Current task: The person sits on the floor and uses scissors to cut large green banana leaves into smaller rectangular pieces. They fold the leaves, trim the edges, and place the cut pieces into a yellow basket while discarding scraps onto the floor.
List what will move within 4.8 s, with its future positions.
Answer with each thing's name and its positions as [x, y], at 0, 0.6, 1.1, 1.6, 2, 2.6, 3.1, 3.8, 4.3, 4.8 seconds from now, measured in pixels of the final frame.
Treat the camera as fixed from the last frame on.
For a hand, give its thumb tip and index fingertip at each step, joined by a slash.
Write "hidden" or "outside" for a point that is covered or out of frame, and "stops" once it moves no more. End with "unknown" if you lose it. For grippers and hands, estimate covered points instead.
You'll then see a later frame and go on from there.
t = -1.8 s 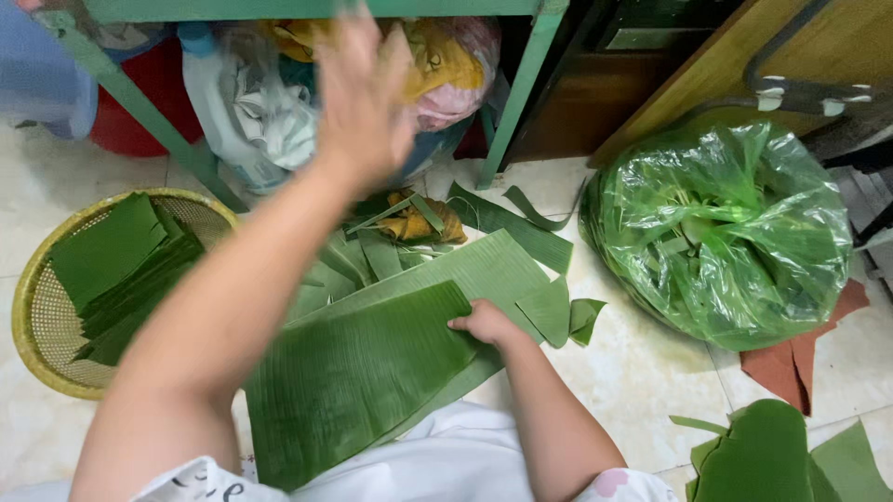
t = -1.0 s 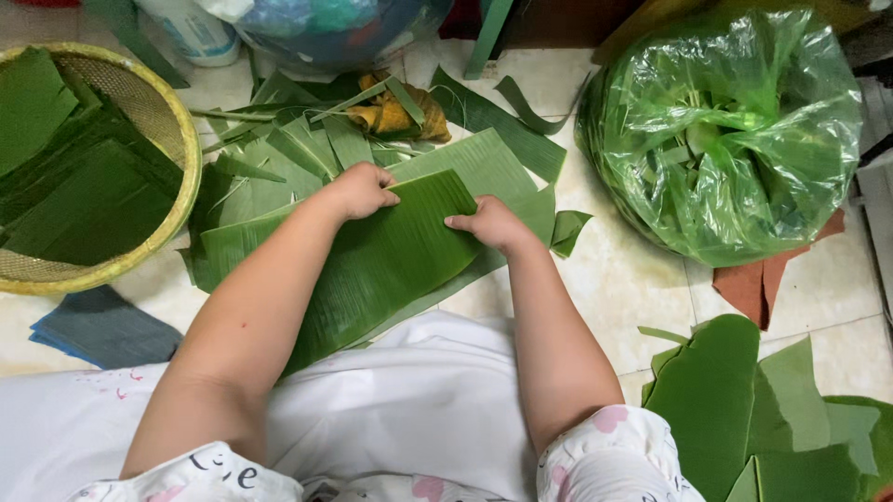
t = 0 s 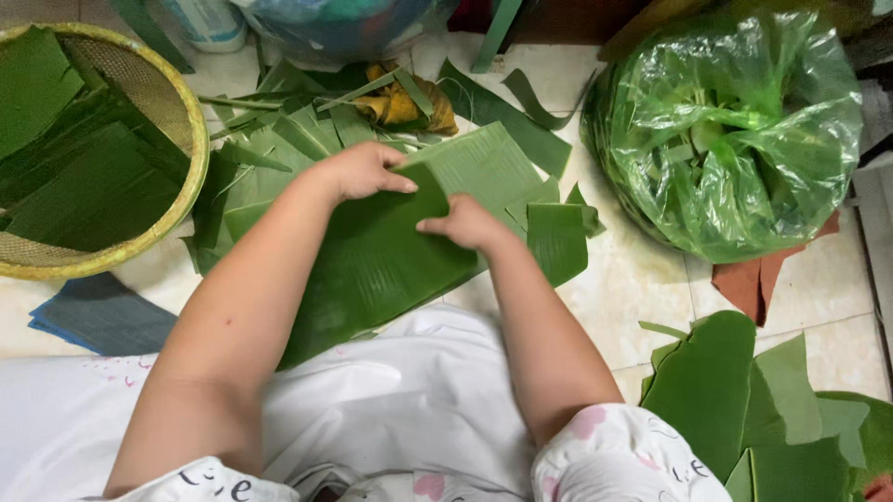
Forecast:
large banana leaf: [370, 258] [346, 268] [361, 257] [375, 243] [360, 251] [140, 255] [372, 234] [374, 231] [329, 231] [316, 248]
glossy banana leaf piece: hidden [433, 223] [568, 258] stops
ribbed rectangular banana leaf piece: hidden hidden hidden hidden [385, 189] [504, 231] [516, 212] stops
narrow pale banana leaf strip: hidden hidden hidden hidden hidden hidden hidden hidden [399, 190] [458, 228]
left hand: [412, 189]/[411, 179] [365, 173]/[360, 174] [388, 165]/[377, 165] [348, 186]/[348, 183] [337, 171]/[332, 169] [151, 87]/[138, 105] [375, 171]/[355, 168] [365, 163]/[353, 158] [351, 143]/[346, 143] [350, 144]/[350, 136]
right hand: [416, 236]/[421, 224] [461, 245]/[465, 237] [462, 212]/[481, 186] [418, 215]/[423, 208] [414, 211]/[415, 201] [502, 200]/[545, 186] [441, 202]/[444, 197] [436, 202]/[443, 192] [429, 208]/[427, 200] [447, 223]/[471, 220]

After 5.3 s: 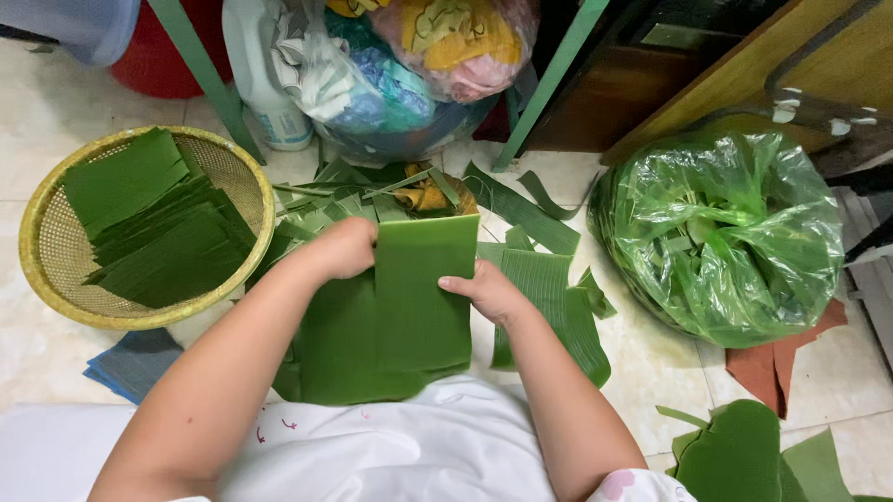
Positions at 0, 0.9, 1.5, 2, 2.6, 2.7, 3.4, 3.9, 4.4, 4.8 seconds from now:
large banana leaf: [342, 328] [381, 313] [398, 294] [403, 282] [333, 251] [290, 230] [421, 283] [429, 293] [419, 269] [361, 244]
stack of rectangular banana leaf pieces: [424, 290] [448, 294] [463, 269] [468, 268] [436, 288] [480, 284] [457, 310] [458, 300] [463, 267] [436, 260]
left hand: [369, 254]/[375, 257] [417, 231]/[408, 228] [417, 233]/[423, 198] [396, 220]/[407, 213] [283, 157]/[277, 170] [267, 147]/[260, 159] [432, 226]/[426, 201] [403, 239]/[433, 215] [376, 233]/[377, 232] [356, 185]/[347, 189]
right hand: [437, 283]/[436, 271] [428, 274]/[426, 272] [448, 263]/[452, 252] [468, 257]/[468, 247] [466, 292]/[457, 284] [480, 284]/[477, 285] [422, 270]/[426, 261] [434, 266]/[441, 251] [471, 268]/[483, 259] [460, 282]/[459, 271]

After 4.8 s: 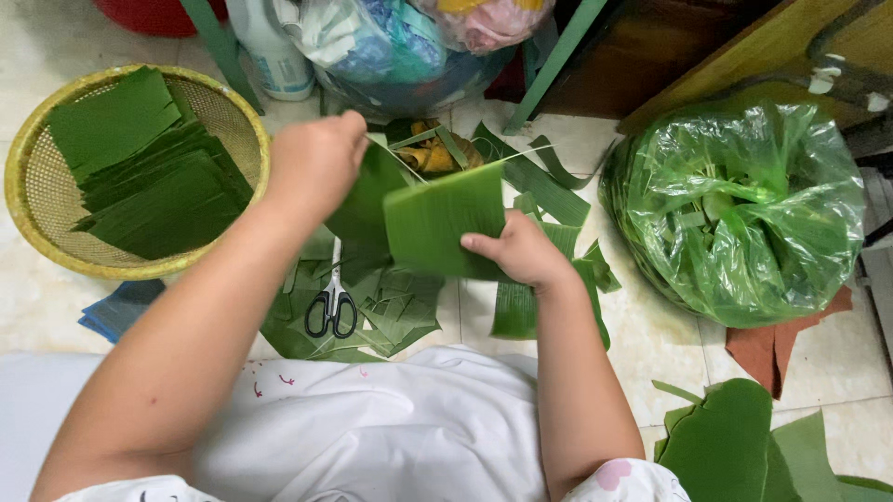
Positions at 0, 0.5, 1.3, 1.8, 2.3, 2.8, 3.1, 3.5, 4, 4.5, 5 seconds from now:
black-handled scissors: [333, 293] [333, 293] [333, 293] [338, 292] [325, 295] [236, 307] [245, 291] [248, 297] [267, 286] [288, 266] [310, 239]
large banana leaf: [366, 202] [337, 237] [361, 175] stops
stack of rectangular banana leaf pieces: [444, 223] [472, 256] [416, 261] [423, 262] [431, 288] [413, 306] [409, 311] [404, 319] [394, 329] [399, 319] [367, 286]
left hand: [361, 137]/[352, 142] [364, 147]/[350, 163] [388, 213]/[381, 175] [353, 279]/[343, 270] [332, 316]/[332, 298] [224, 337]/[265, 288] [232, 322]/[277, 274] [223, 328]/[264, 291] [263, 321]/[281, 280] [289, 298]/[303, 260] [333, 281]/[316, 235]
right hand: [467, 247]/[467, 235] [482, 239]/[481, 238] [420, 234]/[434, 219] [432, 243]/[430, 239] [439, 260]/[436, 248] [426, 275]/[419, 260] [420, 281]/[414, 267] [415, 285]/[406, 270] [397, 297]/[390, 288] [392, 297]/[404, 277] [414, 266]/[413, 234]

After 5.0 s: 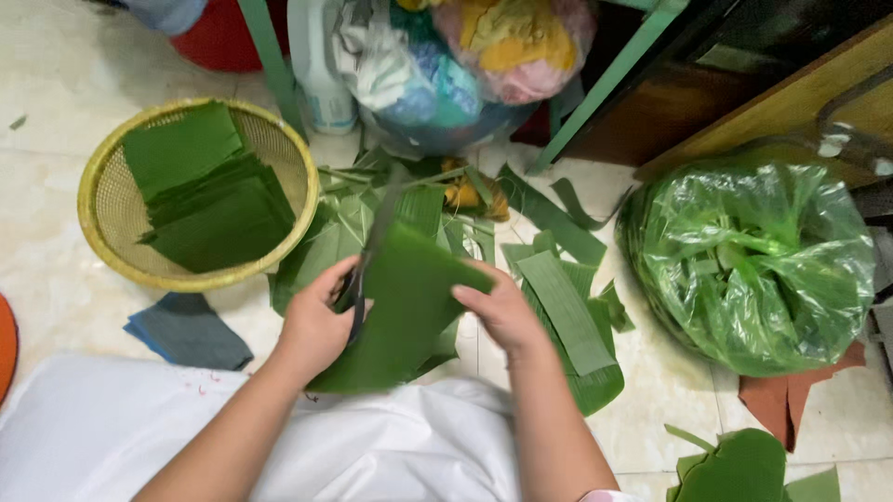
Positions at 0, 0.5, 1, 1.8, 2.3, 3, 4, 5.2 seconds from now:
black-handled scissors: [364, 265] [381, 266] [342, 314] [350, 293] [342, 279] [398, 350] [415, 321] [428, 325]
stack of rectangular banana leaf pieces: [402, 310] [399, 315] [482, 204] [459, 215] [446, 231] [474, 203] [426, 253] [468, 266]
left hand: [371, 303]/[358, 259] [341, 302]/[369, 252] [347, 347]/[348, 302] [362, 337]/[359, 293] [360, 322]/[353, 286] [405, 377]/[408, 367] [424, 350]/[423, 330] [416, 358]/[415, 335]
right hand: [448, 294]/[447, 263] [464, 287]/[460, 288] [574, 229]/[575, 219] [553, 233]/[552, 222] [529, 237]/[527, 225] [527, 226]/[539, 237] [484, 248]/[479, 249] [491, 256]/[493, 256]

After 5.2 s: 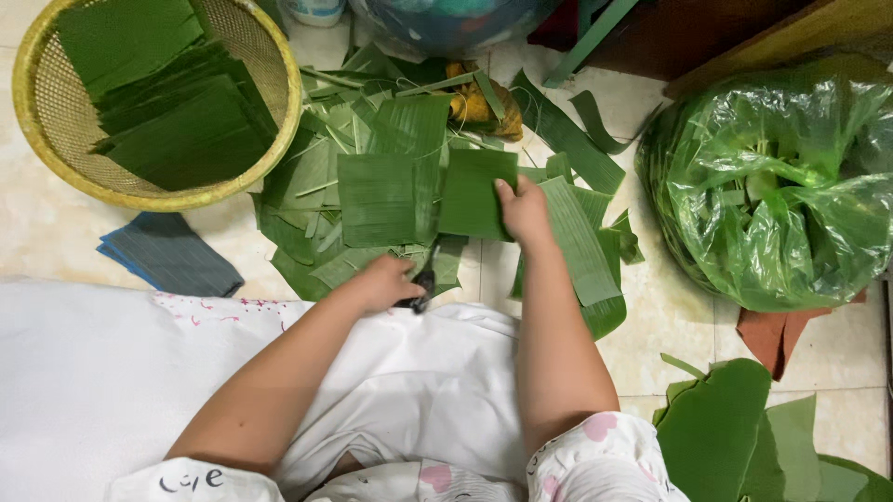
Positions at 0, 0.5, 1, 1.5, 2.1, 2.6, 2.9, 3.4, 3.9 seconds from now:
black-handled scissors: [431, 258] [437, 285] stops
stack of rectangular banana leaf pieces: [474, 194] [383, 202] [448, 138] [549, 134] [556, 125] [497, 141] [332, 192] [180, 137] [210, 124]
left hand: [417, 292]/[416, 268] [364, 207]/[346, 195] [374, 201]/[368, 172] [426, 203]/[430, 234] [434, 139]/[450, 154] [366, 182]/[371, 153] [307, 192]/[321, 181] [153, 122]/[151, 94] [203, 149]/[156, 84]
right hand: [500, 183]/[501, 184] [416, 204]/[436, 187] [473, 149]/[482, 125] [576, 152]/[562, 145] [567, 148]/[563, 140] [524, 142]/[537, 177] [412, 177]/[432, 146] [403, 188]/[408, 155] [402, 194]/[404, 163]

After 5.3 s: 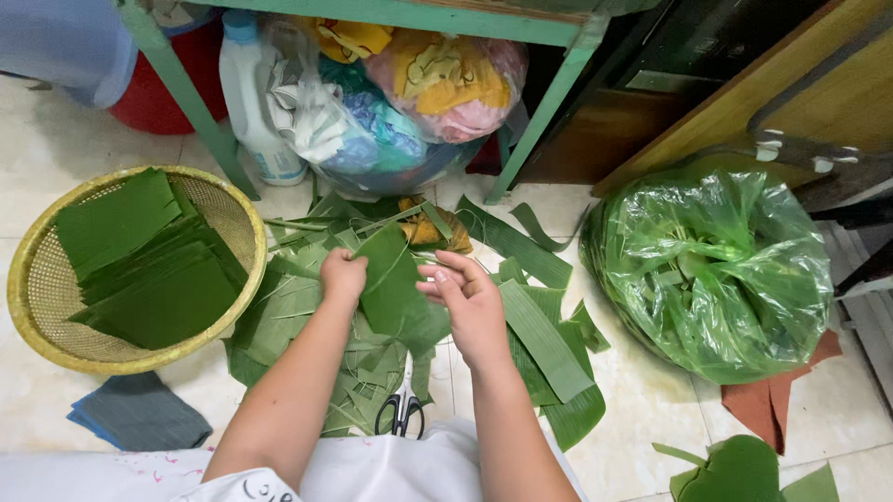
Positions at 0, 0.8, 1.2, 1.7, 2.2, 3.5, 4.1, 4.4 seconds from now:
large banana leaf: [398, 286] [360, 346] [399, 346] [372, 342] [391, 333] [356, 370] [341, 337] [355, 395]
ribbed rectangular banana leaf piece: [530, 349] [530, 349] [530, 349] [530, 349] [530, 349] [512, 346] [517, 330] [434, 358]
left hand: [364, 262]/[353, 261] [328, 283]/[312, 250] [263, 261]/[262, 281] [334, 334]/[333, 345] [244, 283]/[242, 294] [318, 364]/[321, 357] [318, 343]/[321, 341] [323, 355]/[325, 357]
right hand: [439, 275]/[437, 253] [372, 310]/[375, 295] [398, 331]/[397, 319] [384, 316]/[389, 304] [415, 337]/[414, 326] [526, 326]/[539, 324] [511, 324]/[521, 304] [433, 330]/[425, 314]

